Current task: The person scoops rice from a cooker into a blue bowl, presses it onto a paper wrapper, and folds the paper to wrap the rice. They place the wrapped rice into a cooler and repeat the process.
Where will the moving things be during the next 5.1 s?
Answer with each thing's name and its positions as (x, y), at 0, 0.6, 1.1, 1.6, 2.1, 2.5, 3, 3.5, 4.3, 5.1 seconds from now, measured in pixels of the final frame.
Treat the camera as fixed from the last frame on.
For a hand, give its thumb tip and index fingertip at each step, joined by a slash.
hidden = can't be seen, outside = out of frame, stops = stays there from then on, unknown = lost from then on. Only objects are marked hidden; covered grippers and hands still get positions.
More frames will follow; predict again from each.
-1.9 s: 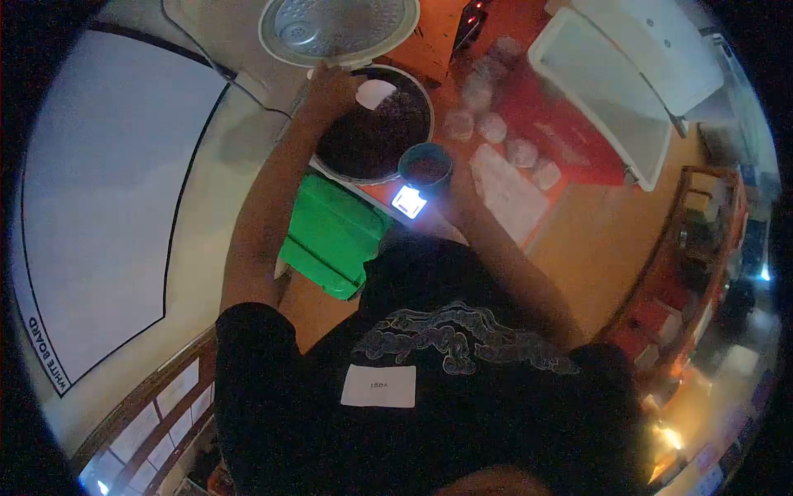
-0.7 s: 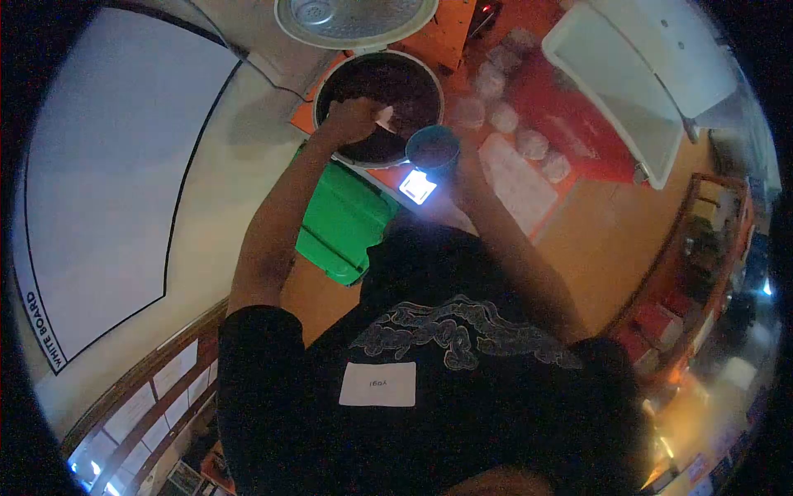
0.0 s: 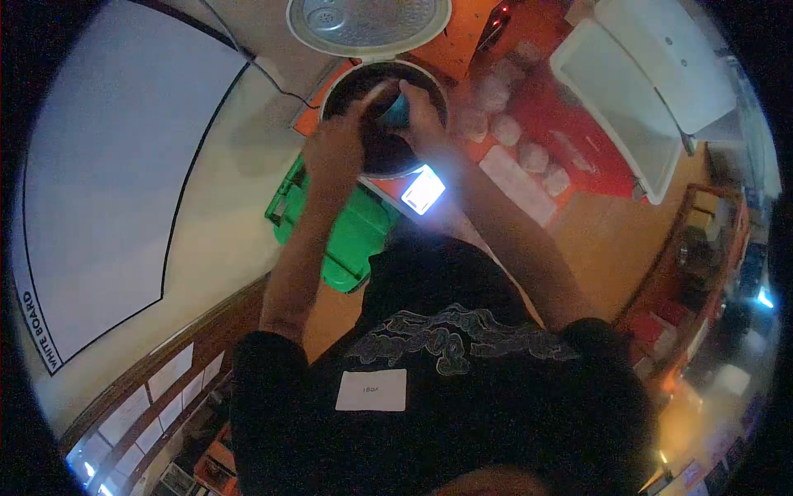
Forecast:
white rice paddle: (372, 95) (362, 96) (371, 108) (373, 99) (376, 100) (374, 104) (349, 105) (375, 122) (393, 134) (360, 107)
small blue bowl: (394, 108) (402, 105) (398, 105) (402, 111) (397, 98) (392, 99) (425, 100) (449, 173) (447, 173) (450, 140)
left hand: (351, 130)/(353, 110) (344, 123)/(346, 104) (355, 131)/(364, 128) (347, 126)/(357, 111) (349, 120)/(362, 109) (365, 128)/(368, 115) (331, 122)/(321, 108) (363, 108)/(369, 102) (379, 131)/(391, 125) (348, 111)/(357, 98)
right hand: (405, 81)/(398, 86) (412, 91)/(398, 87) (402, 100)/(393, 95) (408, 86)/(392, 90) (406, 71)/(386, 82) (401, 84)/(392, 85) (446, 75)/(415, 80) (462, 140)/(438, 151) (453, 149)/(440, 151) (465, 125)/(445, 124)

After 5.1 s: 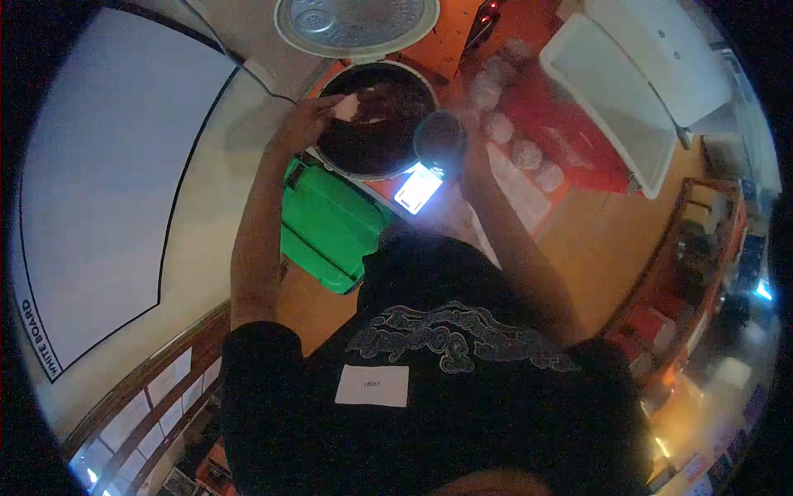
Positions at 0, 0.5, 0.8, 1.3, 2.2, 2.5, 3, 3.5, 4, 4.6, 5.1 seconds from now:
white rice paddle: (349, 108) (374, 98) (335, 87) (365, 121) (367, 118) (371, 113) (376, 115) (371, 101) (347, 107) (395, 117) (392, 130)
small blue bowl: (440, 139) (392, 102) (389, 99) (383, 118) (390, 119) (389, 116) (396, 109) (400, 104) (441, 117) (450, 160) (449, 157)
left hand: (337, 112)/(347, 99) (363, 135)/(372, 106) (323, 125)/(319, 98) (345, 148)/(354, 132) (344, 146)/(350, 128) (347, 147)/(357, 132) (358, 153)/(368, 140) (350, 137)/(356, 122) (330, 133)/(328, 110) (370, 127)/(386, 107) (366, 138)/(381, 124)
right hand: (455, 122)/(435, 122) (410, 74)/(386, 75) (406, 84)/(382, 72) (392, 86)/(371, 95) (391, 91)/(377, 98) (401, 94)/(378, 93) (399, 99)/(398, 88) (398, 98)/(399, 80) (458, 90)/(434, 94) (465, 131)/(435, 138) (464, 129)/(436, 137)

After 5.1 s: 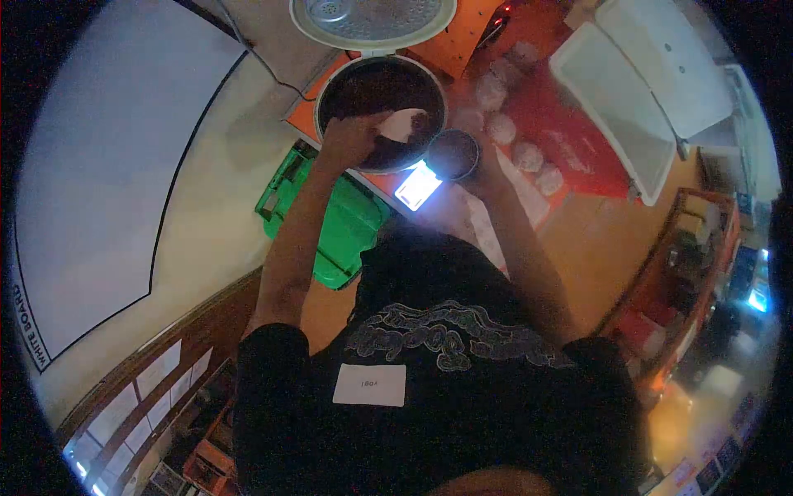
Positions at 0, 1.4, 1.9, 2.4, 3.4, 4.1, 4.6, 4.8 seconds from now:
white rice paddle: (398, 125) (389, 112) (389, 116) (370, 97) (360, 102) (351, 129) stops
small blue bowl: (454, 155) (398, 107) (398, 115) (403, 100) (394, 100) (528, 200) (520, 232) (491, 218)
left hand: (372, 132)/(387, 118) (364, 138)/(373, 121) (369, 138)/(374, 124) (343, 127)/(351, 111) (348, 133)/(352, 118) (348, 149)/(331, 145) (473, 229)/(484, 203) (456, 230)/(464, 202)
right hand: (470, 128)/(442, 134) (405, 74)/(389, 79) (403, 82)/(386, 90) (416, 69)/(396, 69) (414, 75)/(397, 75) (553, 196)/(527, 177) (520, 228)/(525, 215) (482, 218)/(501, 202)

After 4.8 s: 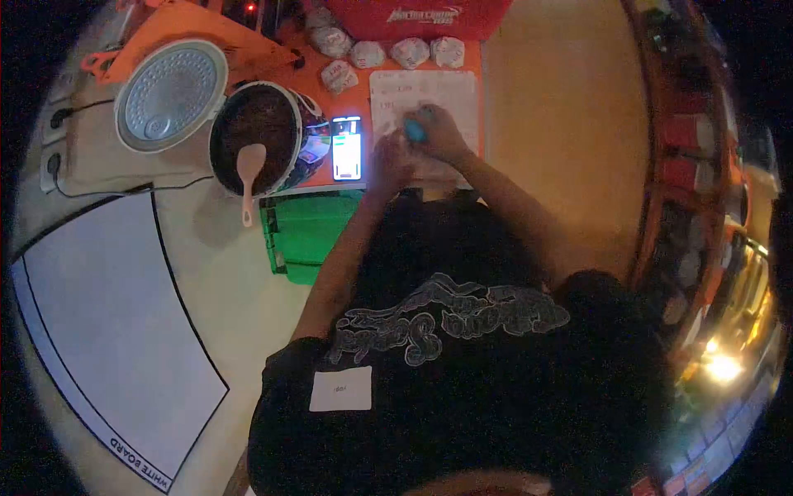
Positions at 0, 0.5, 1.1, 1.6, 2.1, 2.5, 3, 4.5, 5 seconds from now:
small blue bowl: (415, 129) (419, 130) (433, 129) (432, 132) (427, 128) (343, 73) stops
printed paper rice wrapper: (424, 112) (424, 112) (424, 112) (424, 112) (424, 112) (424, 112) (427, 126) (423, 126) (422, 131)
left hand: (413, 164)/(401, 136) (409, 175)/(408, 143) (433, 143)/(427, 111) (432, 151)/(430, 117) (431, 143)/(427, 109) (355, 77)/(331, 58) (412, 159)/(408, 151) (413, 137)/(403, 141) (380, 152)/(366, 136)
right hand: (409, 137)/(410, 109) (420, 146)/(418, 112) (456, 162)/(465, 115) (455, 170)/(463, 123) (455, 169)/(462, 126) (456, 169)/(450, 157) (456, 151)/(456, 149) (432, 167)/(429, 147) (438, 175)/(428, 145)

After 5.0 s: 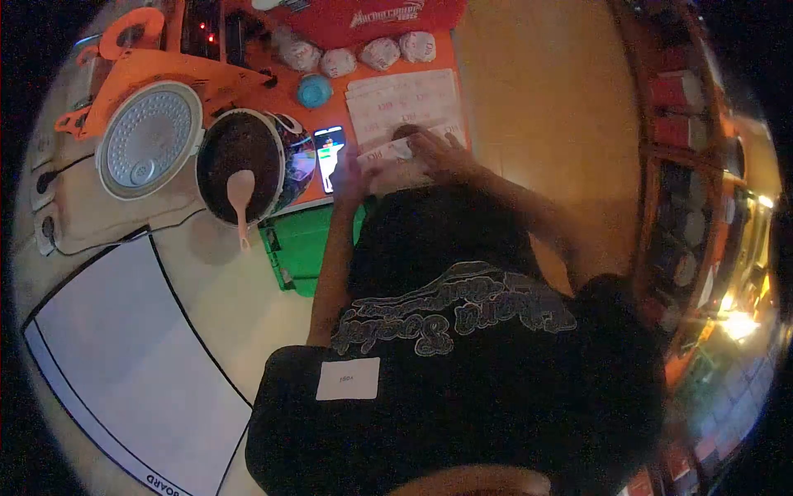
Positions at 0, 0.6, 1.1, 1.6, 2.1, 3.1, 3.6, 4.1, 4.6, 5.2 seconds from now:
printed paper rice wrapper: (404, 131) (408, 130) (411, 134) (418, 140) (401, 145) (407, 151) stops
left hand: (365, 159)/(348, 146) (382, 106)/(375, 95) (393, 146)/(387, 140) (396, 164)/(398, 153) (383, 174)/(381, 169) (397, 162)/(393, 160) (395, 159)/(392, 152) (391, 143)/(381, 143) (392, 160)/(392, 153) (391, 151)/(378, 152)
right hand: (427, 172)/(412, 145) (427, 173)/(413, 149) (426, 174)/(413, 149) (455, 118)/(454, 107) (409, 150)/(406, 139) (424, 161)/(415, 144) (437, 146)/(434, 141) (425, 126)/(421, 113) (432, 150)/(433, 142) (420, 138)/(430, 130)

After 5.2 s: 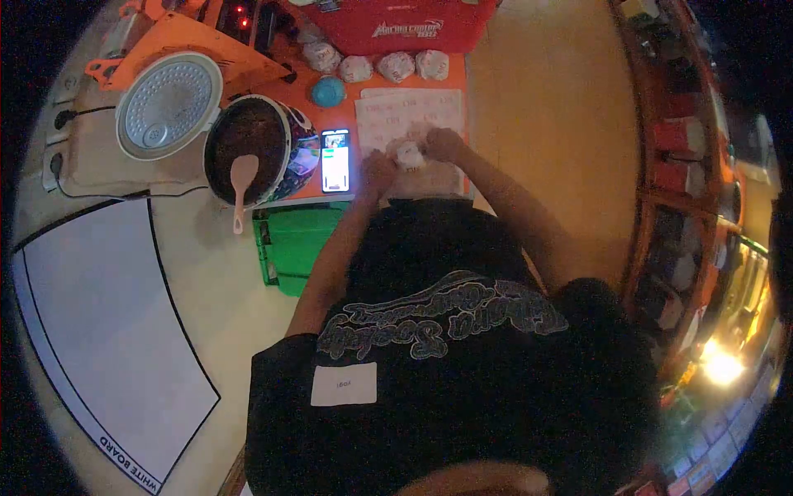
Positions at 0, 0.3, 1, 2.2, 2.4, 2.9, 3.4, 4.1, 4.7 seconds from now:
printed paper rice wrapper: (409, 155) (403, 149) (400, 148) outside outside (355, 16) (356, 15) hidden hidden
left hand: (392, 161)/(380, 160) (389, 161)/(380, 147) (384, 163)/(373, 144) (362, 104)/(356, 96) (371, 103)/(366, 87) (375, 98)/(368, 85) (380, 110)/(372, 94) (234, 184)/(220, 185) (226, 196)/(223, 189)
right hand: (421, 151)/(432, 145) (420, 131)/(414, 131) (412, 137)/(406, 138) outside (354, 2)/(359, 6) (353, 19)/(370, 14) outside (351, 21)/(355, 17) (315, 100)/(312, 78)

